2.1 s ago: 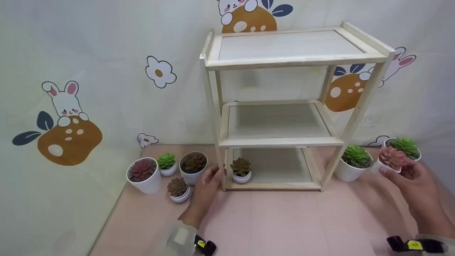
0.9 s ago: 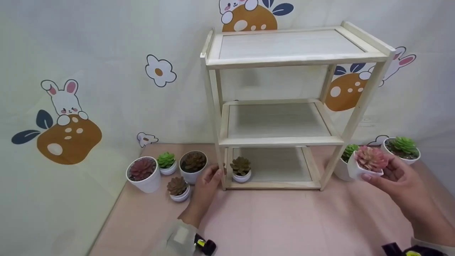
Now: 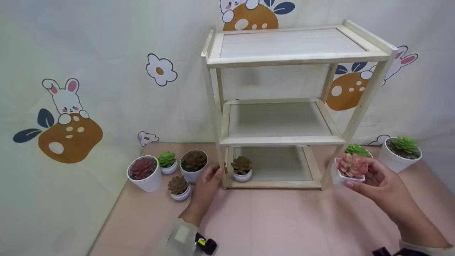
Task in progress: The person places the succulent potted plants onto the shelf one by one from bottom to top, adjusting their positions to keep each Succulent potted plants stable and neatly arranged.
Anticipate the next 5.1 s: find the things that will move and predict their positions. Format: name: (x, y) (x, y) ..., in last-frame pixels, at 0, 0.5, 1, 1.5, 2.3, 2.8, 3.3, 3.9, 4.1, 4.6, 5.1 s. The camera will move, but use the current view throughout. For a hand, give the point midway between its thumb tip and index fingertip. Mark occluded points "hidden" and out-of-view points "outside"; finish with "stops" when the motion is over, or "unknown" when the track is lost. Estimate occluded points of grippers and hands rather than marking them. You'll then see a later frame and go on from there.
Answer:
pink succulent in square white pot: (349, 169) (341, 172) (316, 176) (300, 176) (282, 176) (277, 177) (277, 176) (277, 175) (277, 174) (277, 172) (272, 160)
right hand: (346, 173) (338, 175) (313, 180) (298, 180) (281, 179) (276, 180) (276, 180) (276, 178) stops

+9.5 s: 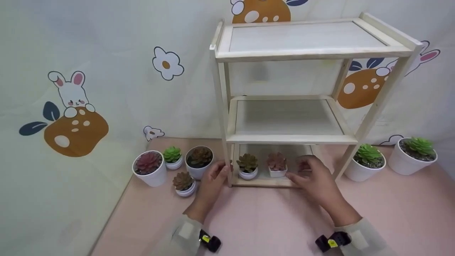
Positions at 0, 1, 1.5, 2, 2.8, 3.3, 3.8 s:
right hand: (289, 170) (347, 156) (385, 146) (384, 150) (364, 160) (361, 162) (360, 162)

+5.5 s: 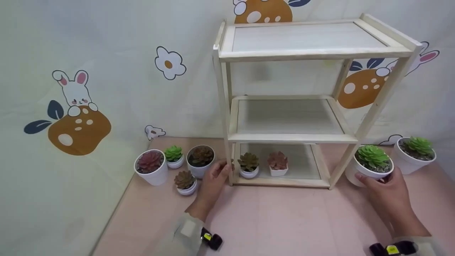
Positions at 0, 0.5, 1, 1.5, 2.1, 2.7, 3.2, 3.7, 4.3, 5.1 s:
green succulent in round white pot: (370, 166) (371, 172) (370, 176) (359, 179) (332, 181) (315, 180) (313, 177) (309, 171) (307, 165) (304, 162)
right hand: (367, 167) (367, 174) (366, 178) (356, 181) (330, 184) (313, 183) (310, 180) (308, 175) (306, 170) (309, 173)

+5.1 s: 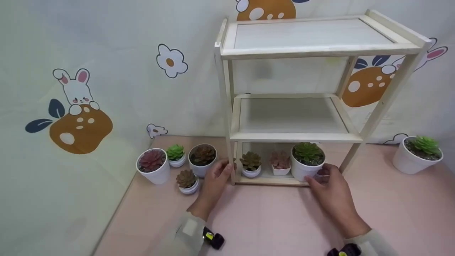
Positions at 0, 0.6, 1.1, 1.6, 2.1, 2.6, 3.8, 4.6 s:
right hand: (312, 173) (308, 178) (309, 179) (310, 178) (320, 171) (353, 160) (430, 149) (421, 153)

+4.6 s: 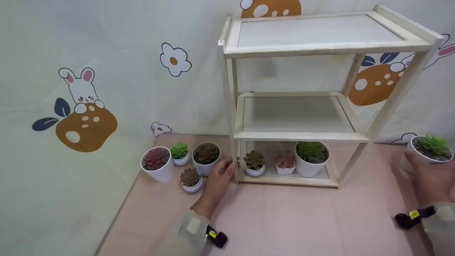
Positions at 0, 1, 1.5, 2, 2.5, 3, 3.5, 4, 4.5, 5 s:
green succulent in round white pot: (428, 153) (429, 154) (428, 155) (422, 159) (416, 156) (413, 155) (411, 152) (412, 151) (405, 155) (393, 158)
right hand: (430, 153) (427, 156) (428, 158) (417, 161) (408, 158) (406, 156) (403, 153) (403, 153) (397, 158) (383, 161)

